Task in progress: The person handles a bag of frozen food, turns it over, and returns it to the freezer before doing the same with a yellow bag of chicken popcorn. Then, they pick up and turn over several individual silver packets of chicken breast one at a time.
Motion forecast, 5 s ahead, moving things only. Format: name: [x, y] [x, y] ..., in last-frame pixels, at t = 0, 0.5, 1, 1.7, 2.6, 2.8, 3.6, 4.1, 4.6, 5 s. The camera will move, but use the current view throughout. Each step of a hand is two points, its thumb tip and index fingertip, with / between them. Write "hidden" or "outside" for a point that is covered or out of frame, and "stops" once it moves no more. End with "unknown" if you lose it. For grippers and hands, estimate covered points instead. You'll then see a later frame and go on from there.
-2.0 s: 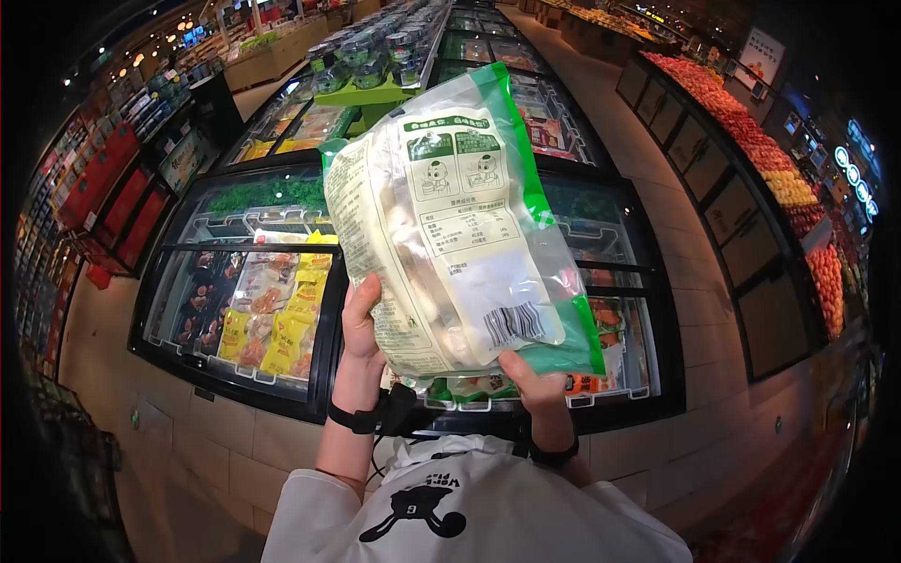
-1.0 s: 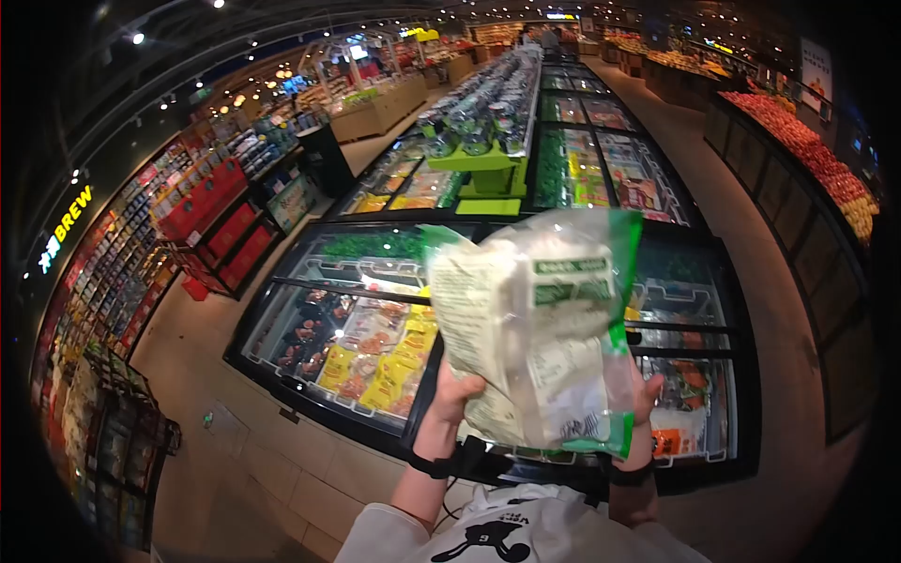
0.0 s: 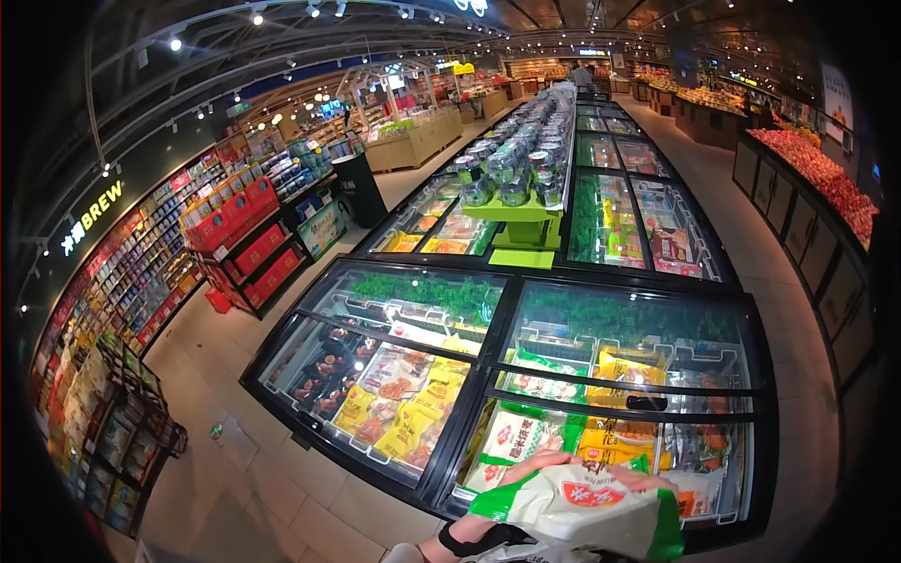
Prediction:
green and white shumai bag: [584, 510] [573, 490] [544, 453] [528, 477] [544, 392] [546, 384] [551, 377] stops
green and white shumai bag: [631, 481] [631, 481] [631, 481] [631, 481] [631, 481] [631, 481] [631, 481] [631, 481] [597, 487] [591, 458]
left hand: [552, 490]/[564, 455] [567, 474]/[557, 452] [548, 436]/[577, 431] [544, 461]/[561, 457] [526, 403]/[530, 406] [523, 412]/[526, 414] [545, 391]/[537, 362] [553, 368]/[546, 350] [566, 417]/[567, 398] [548, 460]/[546, 448]
right hand: [643, 507]/[629, 482] [603, 516]/[640, 478] [536, 514]/[546, 470] [595, 471]/[599, 459] [569, 417]/[585, 402] [574, 401]/[587, 384] [580, 387]/[581, 371] [575, 394]/[579, 380] [633, 478]/[643, 483] [620, 463]/[628, 469]

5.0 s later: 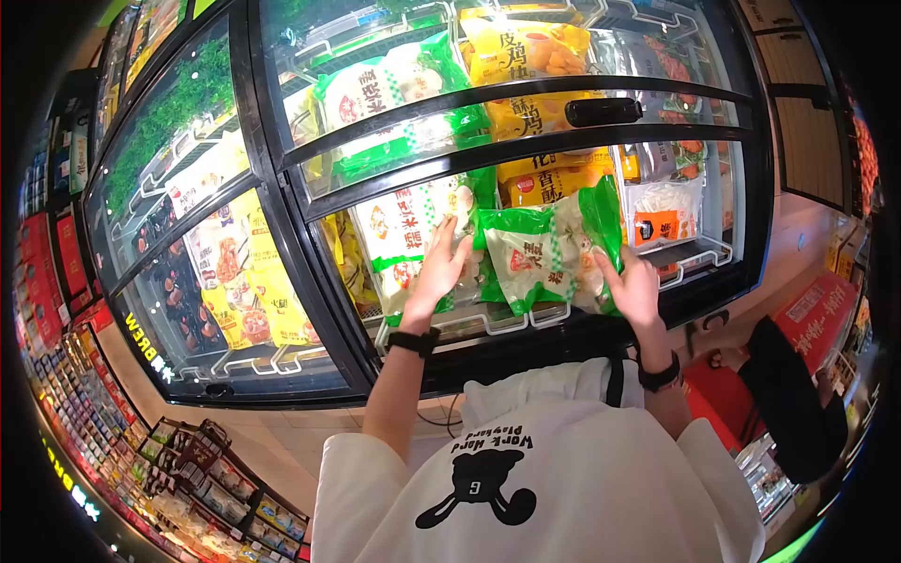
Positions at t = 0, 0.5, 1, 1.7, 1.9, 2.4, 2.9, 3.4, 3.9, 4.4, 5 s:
green and white shumai bag: [549, 253] [467, 280] [429, 258] [439, 259] [437, 282] stops
yellow chicken popcorn bag: [552, 187] [552, 187] [552, 187] [552, 187] [566, 216] [572, 219] [675, 273] [730, 342] [746, 387] [759, 356] [798, 383]
left hand: [471, 246]/[455, 220] [415, 282]/[399, 264] [436, 296]/[408, 239] [438, 284]/[418, 239] [518, 279]/[519, 250] [545, 212]/[524, 223] [642, 293]/[630, 259] [719, 391]/[720, 346] [715, 398]/[712, 345] [755, 397]/[766, 332] [763, 436]/[803, 396]
right hand: [602, 255]/[615, 254] [525, 294]/[523, 283] [474, 272]/[463, 234] [500, 247]/[492, 215] [605, 213]/[615, 200] [604, 221]/[597, 216] [723, 317]/[710, 280] [767, 351]/[751, 309] [771, 435]/[785, 397] [804, 369]/[796, 329] [792, 405]/[803, 372]

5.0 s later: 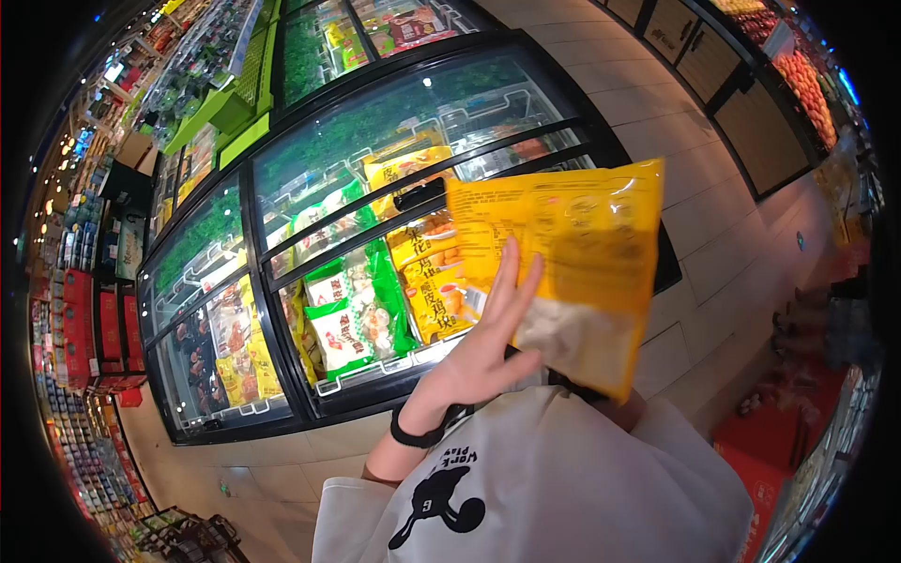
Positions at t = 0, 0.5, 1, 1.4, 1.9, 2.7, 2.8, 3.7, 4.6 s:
yellow chicken popcorn bag: [560, 267] [546, 260] [465, 241] [476, 252] [478, 256] [495, 264] [497, 262] [448, 282] [442, 290]
left hand: [543, 347]/[539, 264] [477, 281]/[434, 227] [433, 277]/[410, 240] [408, 276]/[417, 254] [400, 271]/[416, 249] [412, 281]/[433, 274] [415, 281]/[433, 276] [452, 280]/[456, 279] [451, 261]/[443, 246]
right hand: [548, 287]/[539, 248] [583, 307]/[568, 275] [587, 226]/[549, 214] [554, 253]/[549, 229] [559, 240]/[535, 234] [580, 242]/[561, 238] [583, 239]/[563, 233] [449, 326]/[450, 286] [525, 283]/[520, 277]

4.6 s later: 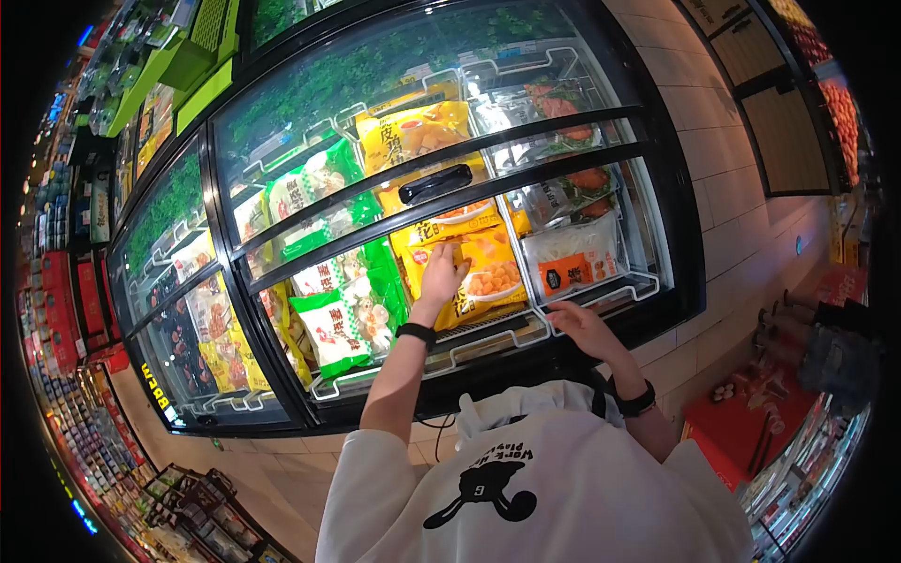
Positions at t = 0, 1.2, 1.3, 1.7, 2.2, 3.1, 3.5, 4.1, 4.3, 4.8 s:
yellow chicken popcorn bag: [450, 222] [529, 322] [538, 334] [620, 351] [572, 373] [586, 353] [575, 383] [582, 416] [581, 410] [579, 418]
left hand: [466, 264]/[457, 245] [572, 404]/[563, 401] [578, 408]/[569, 406] [556, 473]/[556, 472] [457, 485]/[471, 431] [477, 437]/[438, 393] [540, 502]/[409, 454] [544, 508]/[442, 461] [547, 502]/[455, 451] [490, 513]/[471, 464]
right hand: [559, 321]/[552, 308] [608, 315]/[558, 299] [619, 326]/[572, 308] [671, 337]/[635, 312] [648, 350]/[621, 305] [645, 355]/[615, 301] [656, 331]/[628, 299] [661, 353]/[621, 318] [654, 351]/[616, 318] [652, 357]/[617, 321]

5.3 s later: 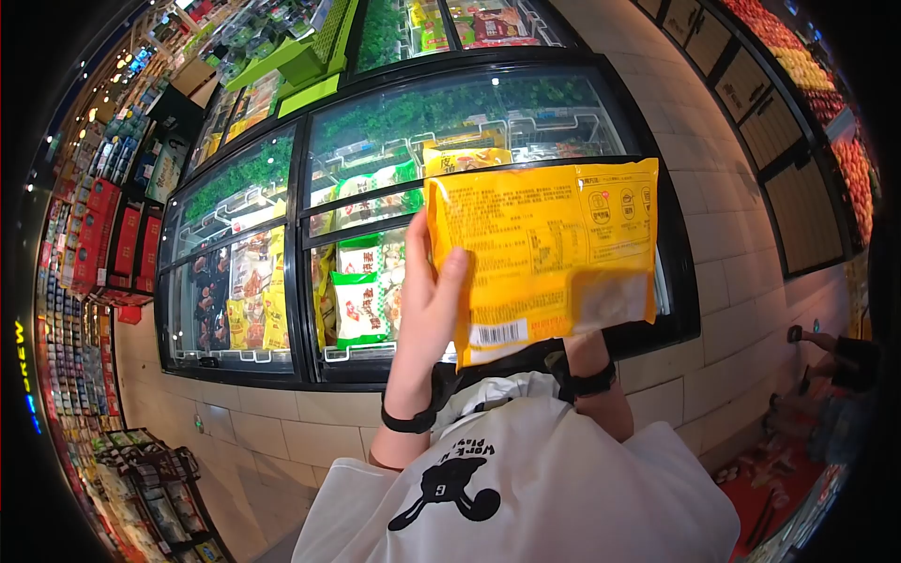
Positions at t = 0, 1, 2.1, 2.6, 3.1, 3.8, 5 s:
yellow chicken popcorn bag: [542, 256] [479, 282] [469, 284] stops
yellow chicken nugget bag: [466, 160] [466, 160] [477, 223] [558, 264] [566, 264] [516, 285] [540, 273]
left hand: [453, 249]/[443, 216] [421, 254]/[446, 261] [482, 250]/[479, 252] [533, 323]/[532, 313] [501, 247]/[469, 207] [455, 267]/[471, 259] [535, 338]/[511, 275]

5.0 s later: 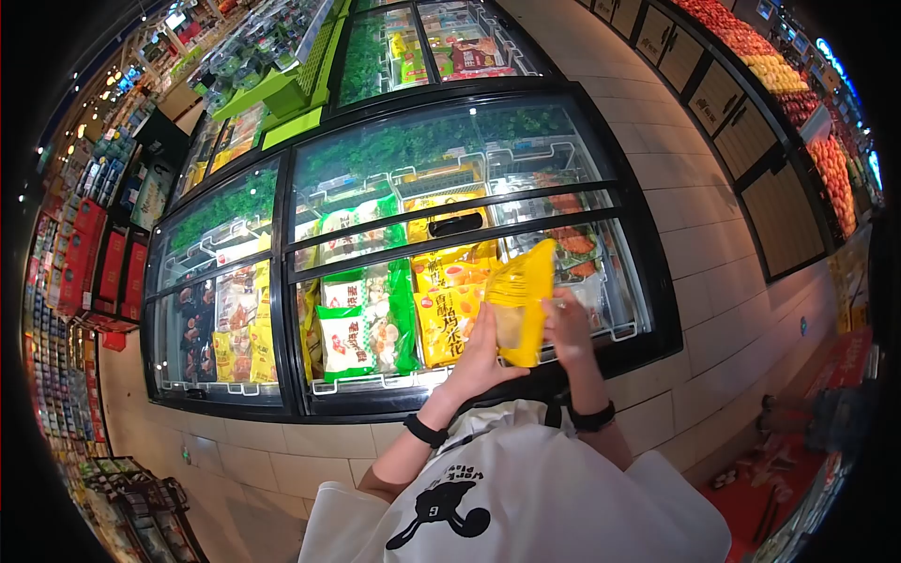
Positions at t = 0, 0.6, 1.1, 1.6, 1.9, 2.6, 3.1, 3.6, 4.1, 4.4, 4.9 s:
yellow chicken popcorn bag: [458, 317] [458, 317] [458, 317] [458, 317] [458, 317] [458, 317] [458, 317] [476, 298] [470, 282] [475, 250] [481, 238]
yellow chicken nugget bag: [521, 303] [489, 282] [494, 290] [484, 305] [485, 301] [443, 218] [446, 213] [451, 203] stops
left hand: [519, 365]/[493, 306] [447, 286]/[437, 286] [476, 274]/[477, 275] [443, 320]/[449, 327] [442, 309]/[443, 315] [418, 244]/[414, 238] [443, 224]/[439, 206] [453, 269]/[449, 262] [436, 293]/[424, 289] [473, 273]/[463, 266] [483, 267]/[475, 257]
right hand: [541, 303]/[542, 296] [532, 303]/[529, 306] [517, 304]/[515, 319] [511, 293]/[511, 301] [510, 286]/[513, 286] [488, 223]/[488, 211] [499, 285]/[510, 275] [499, 299]/[512, 301] [495, 276]/[498, 274] [490, 247]/[500, 237] [552, 259]/[554, 264]

